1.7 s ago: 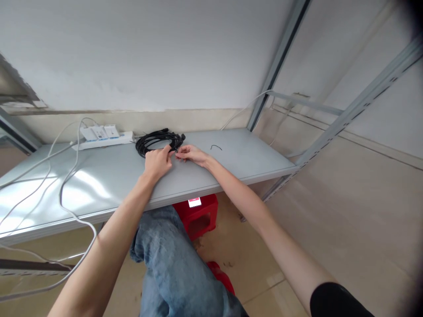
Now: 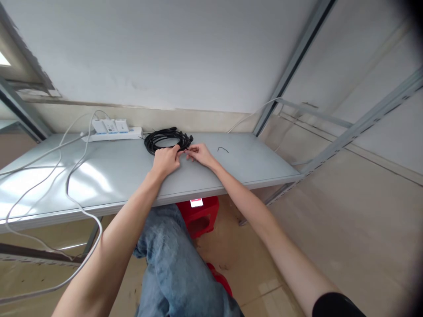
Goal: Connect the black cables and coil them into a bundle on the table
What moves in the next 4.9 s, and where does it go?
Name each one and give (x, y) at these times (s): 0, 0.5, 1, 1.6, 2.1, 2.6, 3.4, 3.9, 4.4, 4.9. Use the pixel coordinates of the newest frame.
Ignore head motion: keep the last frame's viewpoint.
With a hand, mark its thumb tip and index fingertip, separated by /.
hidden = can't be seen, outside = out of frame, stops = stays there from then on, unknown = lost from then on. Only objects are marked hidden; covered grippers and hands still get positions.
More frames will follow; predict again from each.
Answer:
right hand: (183, 152)/(184, 155) (184, 144)/(186, 154) (186, 149)/(187, 150) (184, 151)/(186, 154) (186, 139)/(190, 153) (182, 143)/(184, 153) (181, 153)/(189, 155) (186, 150)/(187, 154) (186, 148)/(188, 151) (184, 147)/(187, 151)

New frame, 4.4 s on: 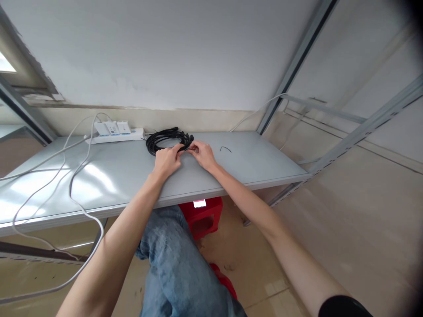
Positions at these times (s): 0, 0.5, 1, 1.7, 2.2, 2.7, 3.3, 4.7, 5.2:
black coiled cable: (169, 142) (168, 142) (168, 142) (167, 142) (168, 142) (168, 142) (169, 144) (128, 117) (122, 122)
black twist tie: (187, 149) (186, 150) (187, 149) (183, 151) (183, 152) (182, 150) (212, 132) (218, 154) (218, 154)
left hand: (181, 152)/(182, 147) (184, 152)/(180, 152) (180, 148)/(177, 155) (180, 152)/(178, 154) (181, 151)/(178, 155) (181, 153)/(180, 157) (188, 155)/(183, 159) (119, 130)/(128, 143) (108, 126)/(113, 146)
right hand: (187, 149)/(190, 151) (185, 148)/(189, 152) (186, 145)/(191, 151) (182, 151)/(185, 150) (182, 155)/(183, 153) (181, 151)/(181, 151) (216, 128)/(214, 134) (232, 144)/(229, 139) (228, 147)/(224, 139)

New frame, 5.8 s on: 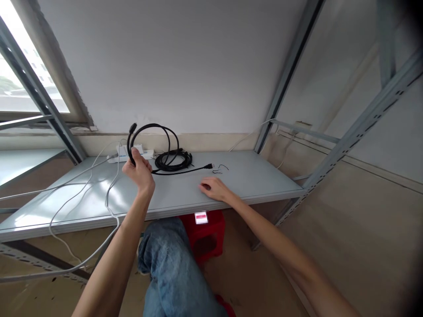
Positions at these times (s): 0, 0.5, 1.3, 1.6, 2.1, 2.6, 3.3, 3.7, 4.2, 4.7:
black coiled cable: (153, 149) (170, 165) (150, 170) (135, 179) (125, 191) (125, 182) stops
black twist tie: hidden hidden hidden hidden (192, 164) (192, 164) (191, 153) (188, 162) stops
left hand: (134, 148)/(141, 164) (157, 166)/(148, 183) (133, 169)/(136, 167) (117, 181)/(116, 179) (110, 185)/(105, 182) (180, 165)/(181, 162) (183, 159)/(182, 161) (183, 163)/(183, 166) (183, 163)/(183, 165) (188, 165)/(183, 167)
right hand: (199, 185)/(200, 189) (185, 159)/(180, 162) (161, 171)/(166, 167) (158, 170)/(164, 175) (159, 176)/(155, 165) (196, 156)/(195, 158) (191, 154)/(191, 157) (188, 157)/(189, 167) stops

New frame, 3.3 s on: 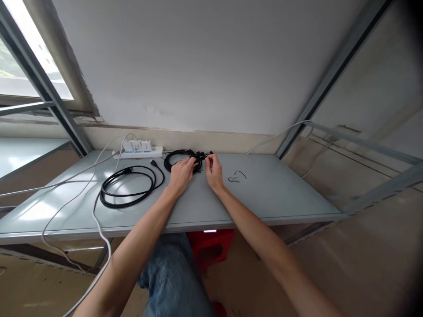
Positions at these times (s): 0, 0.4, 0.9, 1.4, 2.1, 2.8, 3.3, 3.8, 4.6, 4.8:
black twist tie: (206, 158) (202, 166) (202, 167) (203, 169) (201, 168) (202, 168) (205, 167) (201, 168) stops
right hand: (207, 158)/(206, 162) (202, 161)/(202, 172) (203, 163)/(202, 170) (201, 163)/(202, 173) (201, 163)/(202, 172) (202, 168)/(201, 173) (209, 156)/(205, 168) (202, 167)/(201, 171) (202, 167)/(200, 169) (199, 163)/(202, 171)

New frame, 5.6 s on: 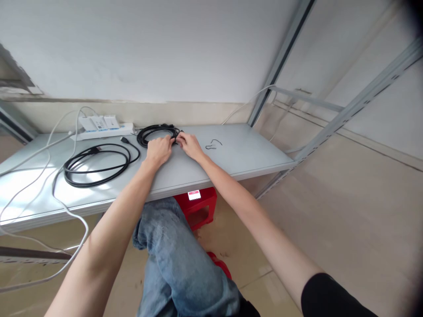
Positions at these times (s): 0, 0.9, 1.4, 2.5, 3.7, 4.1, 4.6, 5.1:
black twist tie: (175, 140) (175, 139) (176, 141) (178, 141) (176, 141) (180, 139) (179, 125) (210, 142)
left hand: (173, 140)/(169, 142) (175, 143)/(173, 144) (174, 144)/(174, 145) (173, 141)/(174, 138) (175, 143)/(177, 140) (174, 143)/(176, 140) (174, 144)/(174, 135) (165, 131)/(165, 134)
right hand: (176, 137)/(177, 144) (174, 137)/(177, 145) (172, 141)/(178, 146) (180, 135)/(179, 146) (175, 142)/(179, 144) (179, 141)/(183, 144) (180, 124)/(183, 129) (212, 144)/(212, 145)

